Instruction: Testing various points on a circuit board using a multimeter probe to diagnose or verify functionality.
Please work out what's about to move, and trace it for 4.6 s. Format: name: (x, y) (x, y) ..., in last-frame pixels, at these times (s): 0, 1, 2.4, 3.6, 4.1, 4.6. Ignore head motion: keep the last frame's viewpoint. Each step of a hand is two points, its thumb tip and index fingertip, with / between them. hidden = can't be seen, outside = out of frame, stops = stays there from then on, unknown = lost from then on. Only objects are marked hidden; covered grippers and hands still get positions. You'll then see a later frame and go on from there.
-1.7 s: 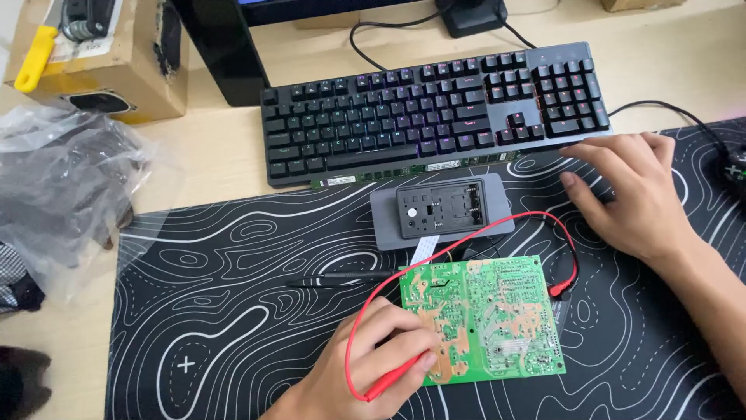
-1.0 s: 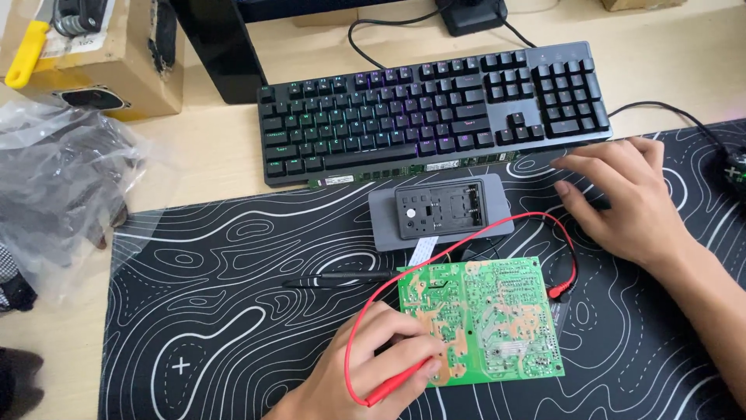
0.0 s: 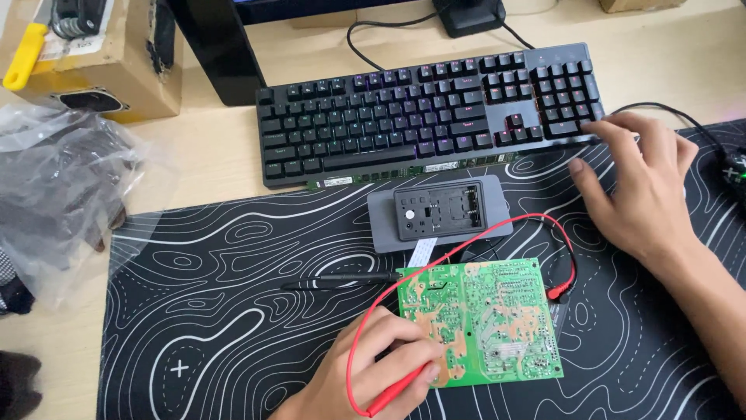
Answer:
red multimeter probe: (399, 388) (398, 388) (400, 389) (394, 368) (399, 374) (402, 371)
black wired computer mouse: (733, 175) (733, 175) hidden outside stops
left hand: (432, 362)/(439, 355) (434, 360)/(434, 353) (432, 362)/(437, 361) (432, 348)/(439, 334) (435, 354)/(438, 341) (440, 347)/(439, 341)

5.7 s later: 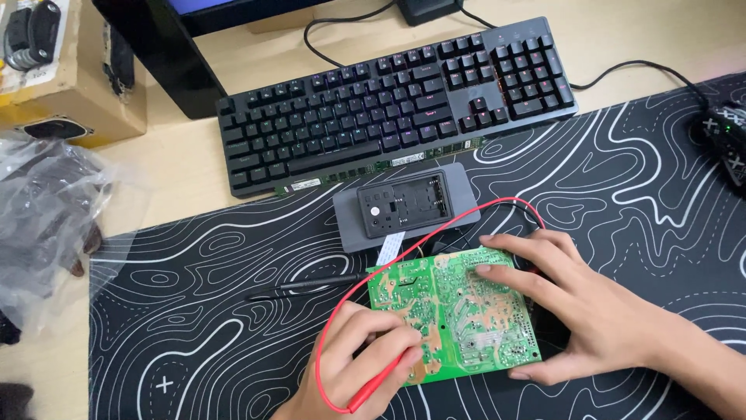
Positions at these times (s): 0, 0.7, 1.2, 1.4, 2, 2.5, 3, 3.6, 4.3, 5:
red multimeter probe: (377, 383) (357, 376) (367, 382) (373, 382) (371, 376) (375, 354) (382, 359) (385, 365) (384, 374) (385, 394)
left hand: (412, 350)/(416, 341) (395, 342)/(396, 339) (405, 351)/(405, 346) (409, 352)/(411, 342) (406, 348)/(408, 338) (413, 336)/(413, 326) (418, 338)/(417, 326) (422, 345)/(427, 332) (423, 347)/(429, 336) (431, 362)/(428, 348)

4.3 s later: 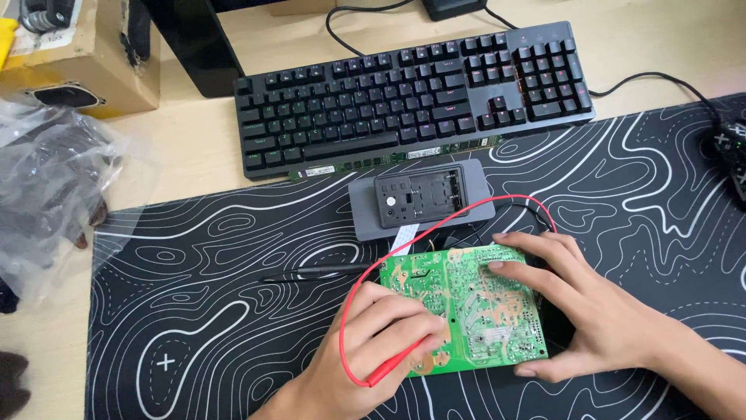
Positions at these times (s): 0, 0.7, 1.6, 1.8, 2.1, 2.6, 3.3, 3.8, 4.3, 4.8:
red multimeter probe: (395, 362) (395, 381) (381, 371) (377, 368) (377, 366) (379, 362) (380, 361) (378, 371) (377, 376) (388, 378)
left hand: (435, 338)/(441, 327) (442, 352)/(441, 339) (418, 344)/(419, 343) (414, 342)/(414, 343) (414, 341)/(415, 345) (417, 339)/(419, 333) (416, 339)/(420, 333) (416, 344)/(417, 342) (414, 346)/(415, 347) (429, 352)/(423, 356)

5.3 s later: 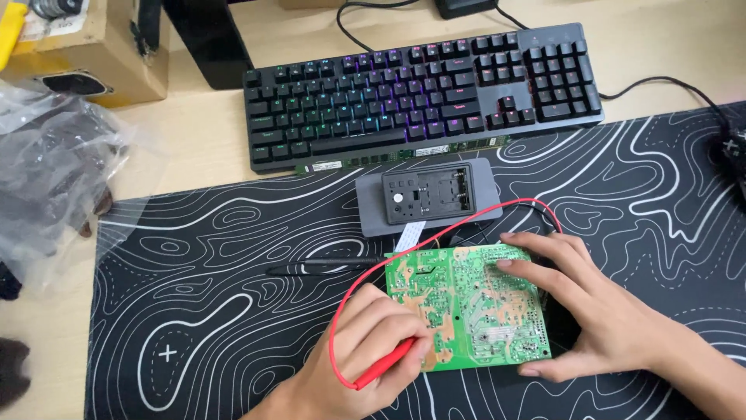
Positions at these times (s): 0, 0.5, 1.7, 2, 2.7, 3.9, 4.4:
black wired computer mouse: (734, 160) (734, 160) outside (743, 159) (738, 162) (742, 164) (694, 155)
left hand: (422, 340)/(424, 340) (417, 332)/(414, 330) (416, 340)/(416, 347) (417, 340)/(417, 346) (418, 339)/(418, 340) (418, 339)/(419, 338) (435, 349)/(429, 348)
right hand: (520, 376)/(502, 267) (519, 377)/(501, 266) (734, 165)/outside (730, 170)/(741, 130) (678, 184)/(690, 138) (729, 173)/(739, 134) (653, 195)/(659, 165)

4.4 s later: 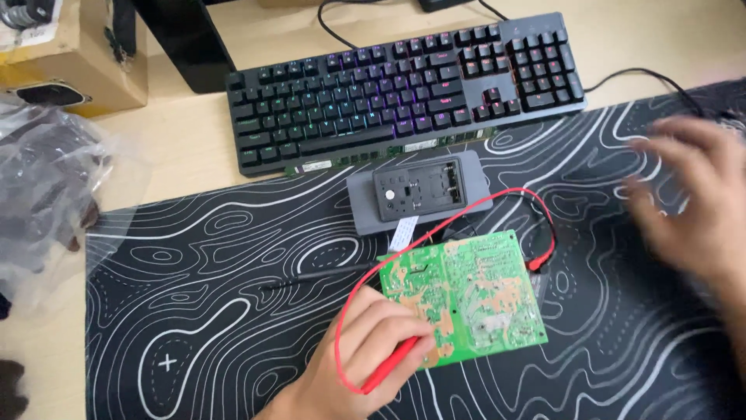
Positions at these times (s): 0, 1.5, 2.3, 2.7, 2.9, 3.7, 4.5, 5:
red multimeter probe: (390, 365) (523, 246) (518, 290) (501, 307) (500, 296) (503, 288) (503, 309) (497, 352)
left hand: (432, 343)/(425, 342) (382, 298)/(363, 331) (395, 306)/(371, 336) stops
right hand: (630, 181)/(633, 153) (518, 259)/(500, 253) (490, 310)/(479, 297) (480, 319)/(463, 304) (480, 307)/(463, 292) (480, 300)/(469, 277) (476, 321)/(466, 304) (471, 363)/(465, 349)

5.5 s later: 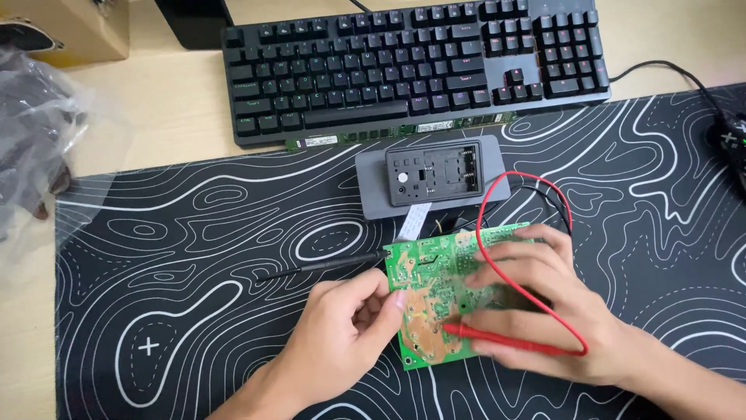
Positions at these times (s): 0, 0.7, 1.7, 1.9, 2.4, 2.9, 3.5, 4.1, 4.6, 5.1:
red multimeter probe: (501, 339) (503, 324) (524, 300) (529, 297) (547, 284) (560, 271) (572, 268) (585, 268) (585, 279) (580, 307)
right hand: (475, 348)/(462, 323) (476, 327)/(460, 301) (495, 299)/(481, 280) (499, 295)/(486, 278) (508, 283)/(502, 268) (520, 263)/(514, 260) (532, 256)/(523, 265) (542, 260)/(536, 270) (542, 268)/(540, 287) (543, 298)/(538, 313)

